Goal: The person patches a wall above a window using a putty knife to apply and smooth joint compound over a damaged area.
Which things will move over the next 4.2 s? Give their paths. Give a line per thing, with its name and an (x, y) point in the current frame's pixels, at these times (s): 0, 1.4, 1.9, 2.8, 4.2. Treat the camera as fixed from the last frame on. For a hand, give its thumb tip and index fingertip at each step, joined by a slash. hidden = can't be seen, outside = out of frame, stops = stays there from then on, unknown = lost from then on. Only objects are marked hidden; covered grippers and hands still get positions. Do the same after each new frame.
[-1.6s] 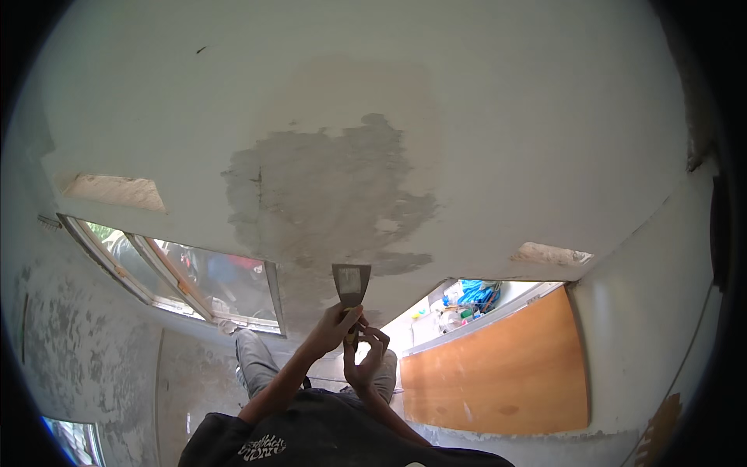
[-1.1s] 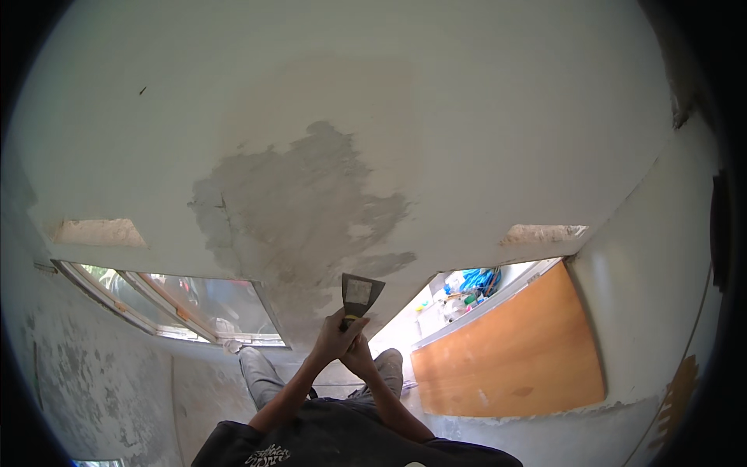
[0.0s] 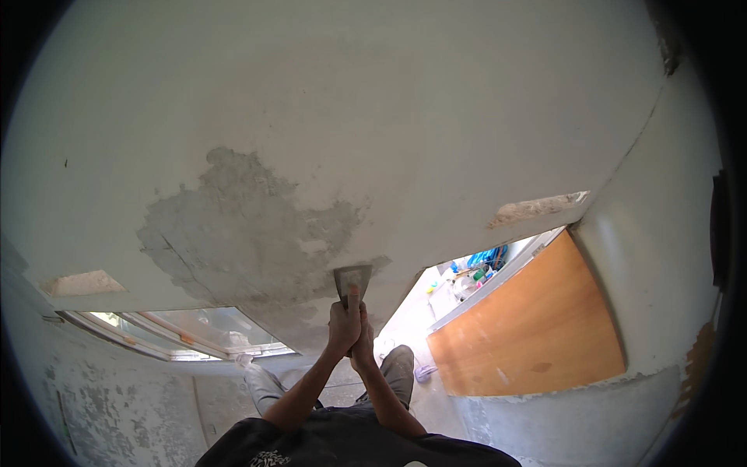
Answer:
metal putty knife: (351, 288) (358, 289) (372, 259) (361, 269) (359, 233)
left hand: (355, 288)/(359, 316) (363, 288)/(370, 315) (378, 264)/(380, 287) (367, 274)/(372, 293) (359, 242)/(370, 273)
right hand: (364, 309)/(349, 301) (371, 313)/(356, 304) (380, 291)/(362, 286) (370, 296)/(356, 287) (362, 276)/(351, 271)

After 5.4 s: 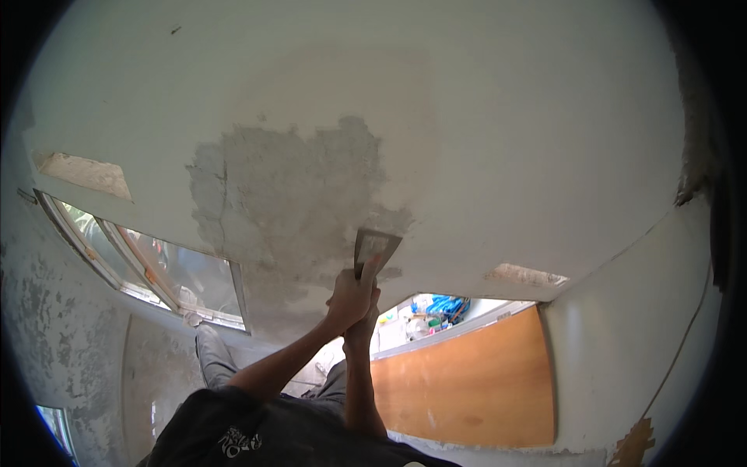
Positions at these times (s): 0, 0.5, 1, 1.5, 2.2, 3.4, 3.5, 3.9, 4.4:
metal putty knife: (372, 256) (397, 231) (374, 237) (365, 227) (374, 208) (335, 157) (326, 168) (313, 176) (293, 168)
left hand: (378, 262)/(375, 282) (396, 243)/(392, 268) (379, 241)/(376, 278) (369, 234)/(363, 270) (385, 208)/(376, 239) (332, 155)/(337, 212) (324, 176)/(327, 207) (313, 180)/(318, 226) (287, 172)/(302, 219)
right hand: (363, 283)/(361, 273) (372, 275)/(378, 264) (377, 274)/(356, 269) (373, 267)/(335, 272) (382, 251)/(359, 229) (344, 215)/(323, 208) (333, 224)/(310, 225) (319, 233)/(305, 230) (307, 220)/(290, 221)

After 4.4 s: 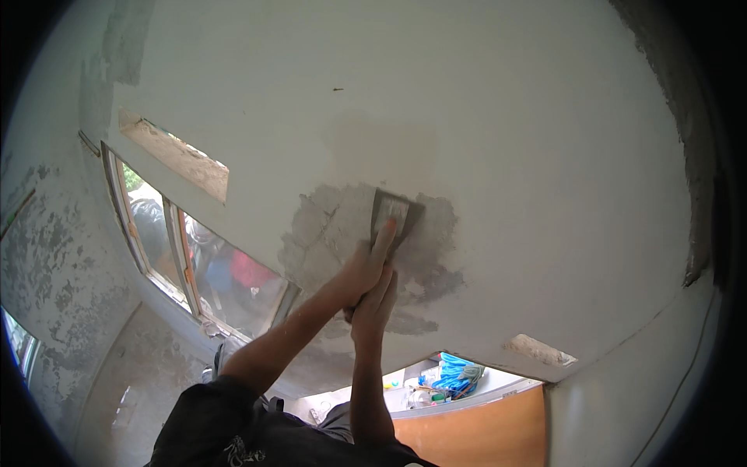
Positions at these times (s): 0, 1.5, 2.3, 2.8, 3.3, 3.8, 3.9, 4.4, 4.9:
metal putty knife: (392, 223) (359, 215) (379, 204) (394, 205) (383, 229) (394, 219) (404, 205) (412, 219) (408, 227)
left hand: (393, 224)/(385, 264) (360, 218)/(357, 234) (382, 239)/(375, 210) (393, 204)/(381, 241) (395, 237)/(382, 253) (402, 220)/(381, 245) (404, 207)/(386, 247) (419, 219)/(396, 264) (414, 226)/(393, 265)
right hand: (396, 264)/(375, 263) (358, 258)/(346, 256) (376, 248)/(364, 245) (393, 251)/(370, 247) (389, 270)/(367, 269) (401, 260)/(377, 256) (403, 254)/(378, 251) (407, 266)/(383, 263) (409, 270)/(385, 265)

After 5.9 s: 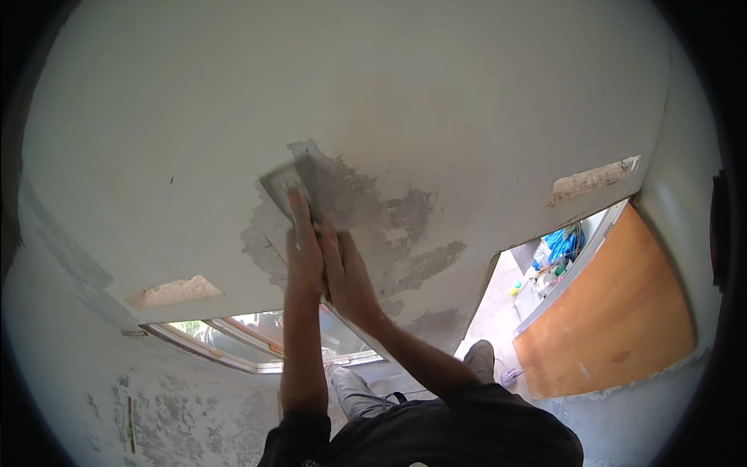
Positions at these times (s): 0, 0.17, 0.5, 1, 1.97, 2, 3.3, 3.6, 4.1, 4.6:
metal putty knife: (295, 194) (305, 204) (306, 214) (289, 207) (278, 218) (279, 225) (292, 272) (290, 262) (291, 258) (311, 272)
left hand: (293, 195)/(322, 239) (301, 205)/(327, 249) (299, 211)/(324, 255) (284, 214)/(315, 251) (271, 222)/(305, 258) (276, 228)/(308, 263) (282, 268)/(312, 298) (282, 267)/(312, 297) (290, 268)/(316, 297) (304, 278)/(335, 302)
right hand: (330, 235)/(322, 242) (335, 246)/(326, 255) (333, 249)/(329, 252) (323, 256)/(322, 252) (310, 265)/(315, 256) (312, 269)/(316, 260) (314, 299)/(318, 287) (316, 296)/(321, 290) (313, 300)/(316, 293) (340, 305)/(344, 297)

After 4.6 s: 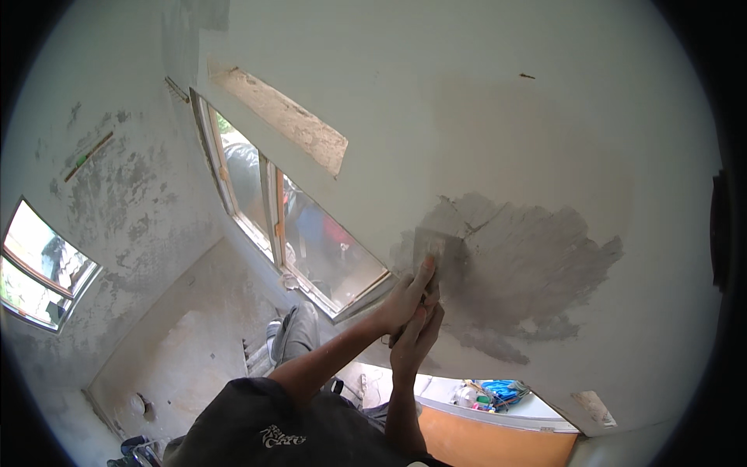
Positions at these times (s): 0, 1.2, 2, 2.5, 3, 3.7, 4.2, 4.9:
metal putty knife: (434, 258) (424, 293) (420, 284) (402, 263) (409, 263) (413, 257) (411, 265) (408, 254)
left hand: (429, 261)/(423, 302) (418, 289)/(427, 326) (409, 277)/(421, 314) (398, 263)/(413, 301) (405, 259)/(419, 301) (405, 254)/(418, 297) (404, 260)/(414, 301) (401, 249)/(412, 292)
right hand: (426, 311)/(426, 301) (425, 332)/(437, 319) (419, 320)/(427, 310) (412, 308)/(420, 297) (421, 307)/(429, 294) (420, 306)/(433, 289) (417, 306)/(425, 297) (412, 298)/(424, 284)

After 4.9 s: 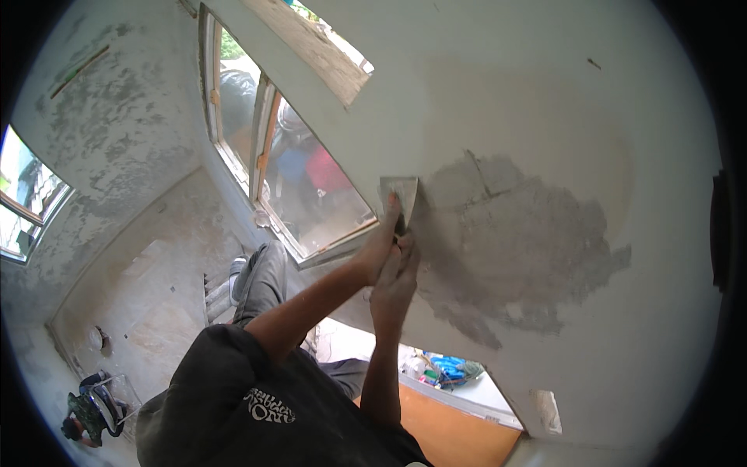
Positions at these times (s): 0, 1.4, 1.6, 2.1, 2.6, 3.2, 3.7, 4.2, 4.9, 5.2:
metal putty knife: (399, 203) (387, 201) (383, 208) (370, 224) (357, 226) (356, 221) (357, 215) (355, 211) (353, 208) (359, 199)
left hand: (393, 196)/(396, 244) (388, 200)/(374, 241) (383, 204)/(368, 249) (369, 220)/(358, 255) (356, 224)/(342, 249) (350, 209)/(338, 235) (354, 208)/(343, 230) (347, 204)/(341, 236) (345, 201)/(340, 238) (348, 193)/(341, 230)
right hand: (396, 250)/(409, 239) (375, 247)/(376, 234) (372, 251)/(371, 240) (357, 257)/(361, 248) (346, 254)/(335, 246) (345, 244)/(332, 237) (350, 240)/(338, 232) (347, 237)/(336, 235) (341, 237)/(333, 233) (344, 232)/(336, 226)

